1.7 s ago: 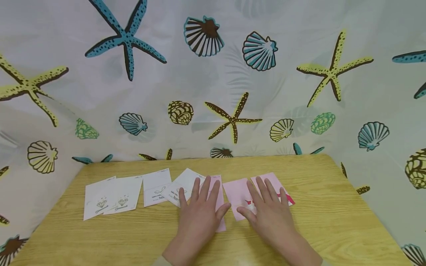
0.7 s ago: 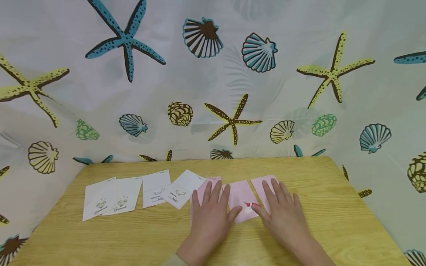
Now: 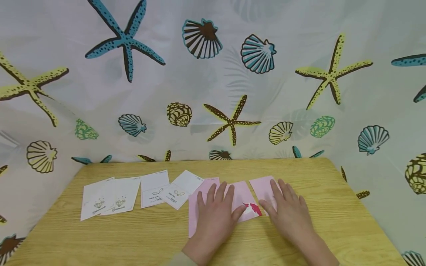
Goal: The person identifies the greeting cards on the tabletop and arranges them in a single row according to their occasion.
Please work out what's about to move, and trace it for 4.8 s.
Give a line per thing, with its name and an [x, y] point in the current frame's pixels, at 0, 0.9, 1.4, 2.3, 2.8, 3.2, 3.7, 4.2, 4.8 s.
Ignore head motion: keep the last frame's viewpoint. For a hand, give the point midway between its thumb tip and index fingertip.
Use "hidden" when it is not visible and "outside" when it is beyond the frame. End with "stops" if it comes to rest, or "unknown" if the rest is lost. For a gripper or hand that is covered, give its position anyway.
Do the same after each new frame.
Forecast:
left hand: [225, 190] [237, 188] [242, 188] [246, 191] [246, 194] stops
right hand: [250, 185] [260, 182] [263, 182] [265, 187] [264, 191] [264, 193] [265, 194] [264, 193] [266, 189]

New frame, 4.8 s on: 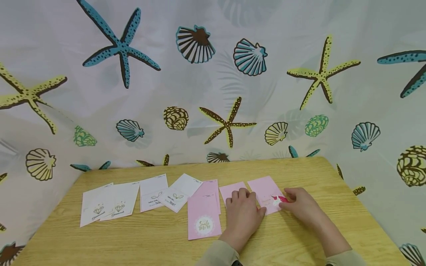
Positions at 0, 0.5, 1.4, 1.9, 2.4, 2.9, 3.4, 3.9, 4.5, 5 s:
pink unicorn greeting card: [268, 194] [269, 193] [269, 190] [273, 183] [278, 183] [283, 184] stops
left hand: [244, 196] [244, 196] [243, 192] [246, 186] [251, 184] [256, 185] [258, 187] [258, 189] [247, 186] [243, 192]
right hand: [263, 189] [264, 186] [265, 186] [267, 181] [272, 181] [276, 183] [277, 184] [277, 187] [269, 187] [257, 194]

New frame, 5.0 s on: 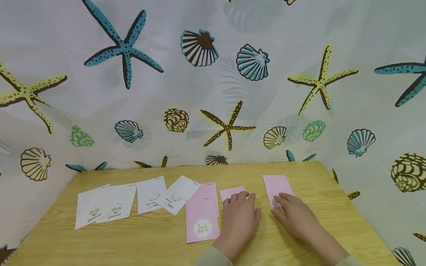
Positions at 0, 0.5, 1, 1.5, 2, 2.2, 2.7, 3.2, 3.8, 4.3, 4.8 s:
pink unicorn greeting card: [280, 190] [282, 190] [290, 187] [300, 183] [306, 182] [307, 182] stops
left hand: [241, 195] [236, 203] [235, 204] [236, 204] [235, 204] [236, 204] [236, 203] [236, 201] [223, 194] [216, 201] [216, 205]
right hand: [256, 196] [257, 200] [262, 195] [273, 191] [280, 188] [283, 187] [285, 187] [285, 187] [273, 183] [258, 186] [246, 191]

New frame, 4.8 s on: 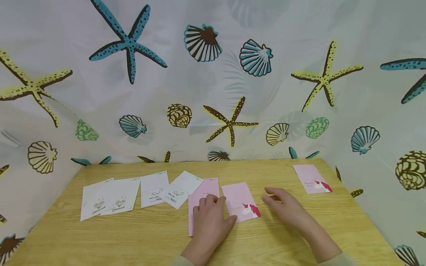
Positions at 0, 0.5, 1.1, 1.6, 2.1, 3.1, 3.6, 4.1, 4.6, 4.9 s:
pink unicorn greeting card: [240, 202] [240, 202] [240, 202] [240, 199] [240, 198] [245, 186] [255, 183] [263, 180] [270, 181] [271, 181]
left hand: [218, 200] [218, 203] [219, 204] [219, 204] [219, 204] [221, 189] [229, 186] [237, 182] [244, 183] [246, 184]
right hand: [247, 187] [242, 188] [240, 188] [240, 189] [238, 192] [244, 185] [252, 182] [260, 180] [266, 181] [268, 181]

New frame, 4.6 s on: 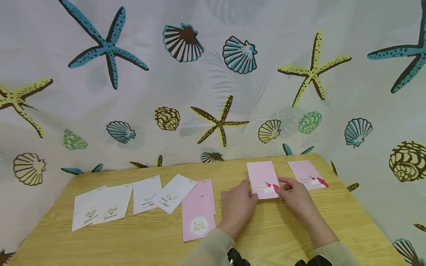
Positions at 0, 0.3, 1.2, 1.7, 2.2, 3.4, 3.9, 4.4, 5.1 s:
pink unicorn greeting card: [264, 180] [265, 180] [265, 182] [264, 183] [263, 183] [274, 179] [277, 178] stops
left hand: [237, 183] [239, 184] [240, 188] [239, 185] [241, 192] [257, 192] [261, 192] [263, 192] [259, 190]
right hand: [260, 180] [262, 180] [260, 186] [257, 188] [256, 191] [264, 192] [268, 189] [270, 189] [270, 183]

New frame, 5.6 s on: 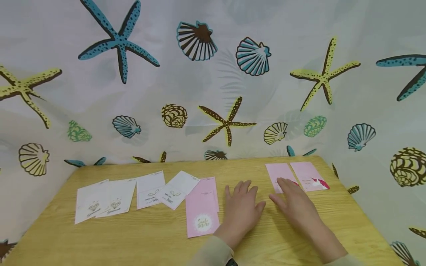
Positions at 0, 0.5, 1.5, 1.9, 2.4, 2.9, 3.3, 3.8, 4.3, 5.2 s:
pink "Smile More" greeting card: [202, 214] [202, 214] [202, 214] [202, 214] [202, 214] [202, 214] [202, 215] [202, 214] [203, 213] [210, 198]
left hand: [245, 189] [211, 189] [176, 197] [175, 202] [177, 205] [177, 206] [177, 205] [178, 205] [179, 205] [184, 200]
right hand: [257, 181] [235, 188] [210, 192] [208, 194] [206, 197] [204, 197] [204, 197] [203, 197] [203, 198] [211, 188]

